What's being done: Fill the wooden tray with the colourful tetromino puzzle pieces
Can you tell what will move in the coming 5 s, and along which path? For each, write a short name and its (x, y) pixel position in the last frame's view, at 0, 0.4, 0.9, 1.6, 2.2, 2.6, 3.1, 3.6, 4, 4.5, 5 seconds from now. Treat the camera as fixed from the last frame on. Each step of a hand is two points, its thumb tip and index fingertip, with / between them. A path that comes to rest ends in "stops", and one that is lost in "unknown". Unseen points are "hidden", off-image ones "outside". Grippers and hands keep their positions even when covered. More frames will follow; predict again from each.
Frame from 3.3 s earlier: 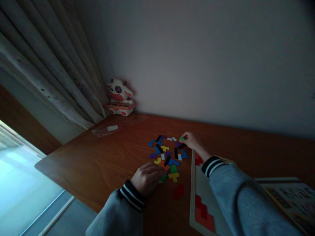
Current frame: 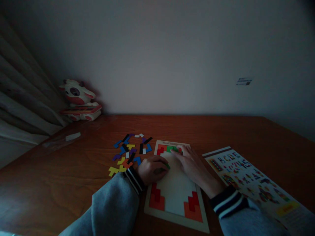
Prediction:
right hand: (181, 157)/(170, 152) (185, 162)/(171, 156) (185, 162)/(171, 155) (188, 164)/(171, 154) (185, 163)/(172, 155) (185, 163)/(170, 156) (180, 164)/(168, 159) (181, 164)/(167, 158) (181, 164)/(167, 156) (186, 164)/(172, 153) (186, 159)/(175, 147)

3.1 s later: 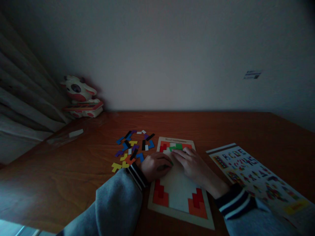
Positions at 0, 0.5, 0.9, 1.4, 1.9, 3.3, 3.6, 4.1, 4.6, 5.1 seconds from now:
green square piece: (173, 149) (173, 149) (173, 148) (179, 145) (181, 146) stops
green square piece: hidden hidden hidden hidden hidden (183, 174) (183, 174) (184, 177) (186, 185) (187, 190)
green square piece: hidden hidden hidden hidden hidden (173, 172) (173, 175) (176, 178) (178, 189) (177, 190)
left hand: (170, 168)/(173, 168) (170, 168)/(173, 168) (170, 168)/(173, 168) (170, 168)/(172, 168) (170, 168)/(173, 168) (173, 180)/(175, 172) (170, 167)/(171, 165) (173, 180)/(174, 175) (176, 193)/(176, 184) (174, 195)/(176, 183)
right hand: (183, 161)/(171, 155) (184, 161)/(170, 155) (184, 160)/(170, 152) (190, 160)/(175, 149) (189, 155)/(178, 144) (177, 182)/(176, 174) (177, 181)/(175, 169) (183, 181)/(183, 173) (184, 192)/(183, 179) (182, 192)/(182, 178)

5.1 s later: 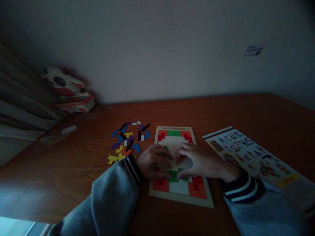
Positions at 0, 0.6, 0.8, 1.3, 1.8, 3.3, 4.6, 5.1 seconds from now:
green square piece: (183, 174) (183, 183) (183, 188) stops
green square piece: (173, 176) (173, 179) (173, 181) (173, 187) stops
green square piece: (166, 150) (166, 150) (166, 149) (165, 151) (165, 151) (180, 136) (188, 130) (188, 132)
left hand: (170, 180)/(171, 170) (171, 182)/(171, 169) (171, 184)/(172, 169) (174, 184)/(177, 164) (169, 159)/(168, 148) (163, 147)/(162, 143) (123, 163)/(125, 151) (144, 158)/(146, 148)
right hand: (178, 177)/(178, 164) (177, 182)/(178, 163) (177, 185)/(176, 161) (176, 185)/(175, 161) (175, 154)/(179, 152) (182, 142)/(181, 137) (190, 133)/(191, 129) (189, 134)/(187, 129)

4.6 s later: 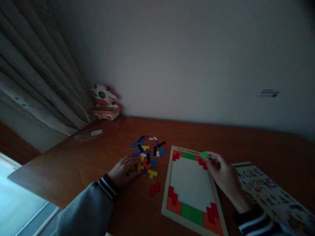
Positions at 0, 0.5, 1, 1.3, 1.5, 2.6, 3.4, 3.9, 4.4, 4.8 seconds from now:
green square piece: (205, 155) (204, 157) (205, 158) (206, 160) (207, 160) (193, 153) (197, 161) (181, 173) (164, 157) (163, 163)
left hand: (140, 173)/(142, 162) (161, 173)/(163, 163) (178, 175)/(179, 164) (177, 172)/(179, 160) (177, 171)/(179, 160) (177, 172)/(179, 162) (179, 174)/(179, 162) (182, 177)/(182, 168) (164, 160)/(164, 155) (162, 156)/(160, 153)
right hand: (207, 159)/(207, 154) (206, 159)/(203, 154) (208, 159)/(202, 155) (204, 161)/(203, 157) (203, 161)/(203, 157) (196, 162)/(189, 155) (196, 166)/(197, 166) (184, 178)/(182, 170) (199, 162)/(198, 158) (200, 162)/(198, 157)

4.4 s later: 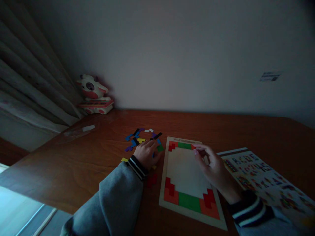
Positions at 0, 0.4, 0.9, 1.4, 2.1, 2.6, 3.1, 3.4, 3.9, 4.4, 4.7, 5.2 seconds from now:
black straight bar piece: (157, 136) (157, 136) (157, 136) (157, 136) (157, 136) (158, 135) (161, 132) (188, 150) (194, 165) (197, 161) (200, 153) (198, 150)
black straight bar piece: hidden hidden hidden hidden hidden (150, 144) (153, 143) (170, 159) (181, 163) (181, 157) (181, 153) (180, 151)
left hand: (160, 152)/(160, 147) (158, 148)/(156, 145) (150, 147)/(153, 145) (153, 147)/(155, 142) (153, 147)/(155, 141) (154, 148)/(153, 140) (155, 147)/(152, 139) (171, 165)/(172, 153) (181, 169)/(181, 159) (179, 166)/(181, 157) (179, 165)/(181, 156) (178, 160)/(179, 152)
right hand: (196, 152)/(194, 148) (197, 151)/(195, 147) (201, 150)/(201, 147) (207, 150)/(209, 144) (179, 143)/(178, 137) (155, 138)/(159, 132) (159, 135)/(163, 126) (188, 154)/(187, 143) (194, 169)/(193, 160) (204, 161)/(195, 155) (205, 157)/(199, 153) (207, 155)/(201, 151)

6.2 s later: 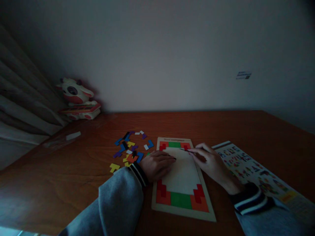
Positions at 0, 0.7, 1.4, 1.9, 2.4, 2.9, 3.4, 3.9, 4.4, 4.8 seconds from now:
black straight bar piece: (186, 150) (191, 165) (192, 161) stops
black straight bar piece: (172, 157) (161, 157) stops
left hand: (170, 170)/(176, 162) (163, 169)/(165, 167) (161, 164)/(162, 163) (153, 150)/(154, 144) (134, 142)/(128, 139) (128, 147)/(128, 137) (127, 147)/(127, 141) (131, 147)/(130, 144) (129, 145)/(128, 142) (129, 143)/(127, 141)
right hand: (194, 154)/(188, 151) (190, 163)/(187, 160) (191, 160)/(187, 151) (193, 154)/(188, 151) (195, 154)/(188, 150) (194, 154)/(188, 150) (193, 156)/(188, 151) stops

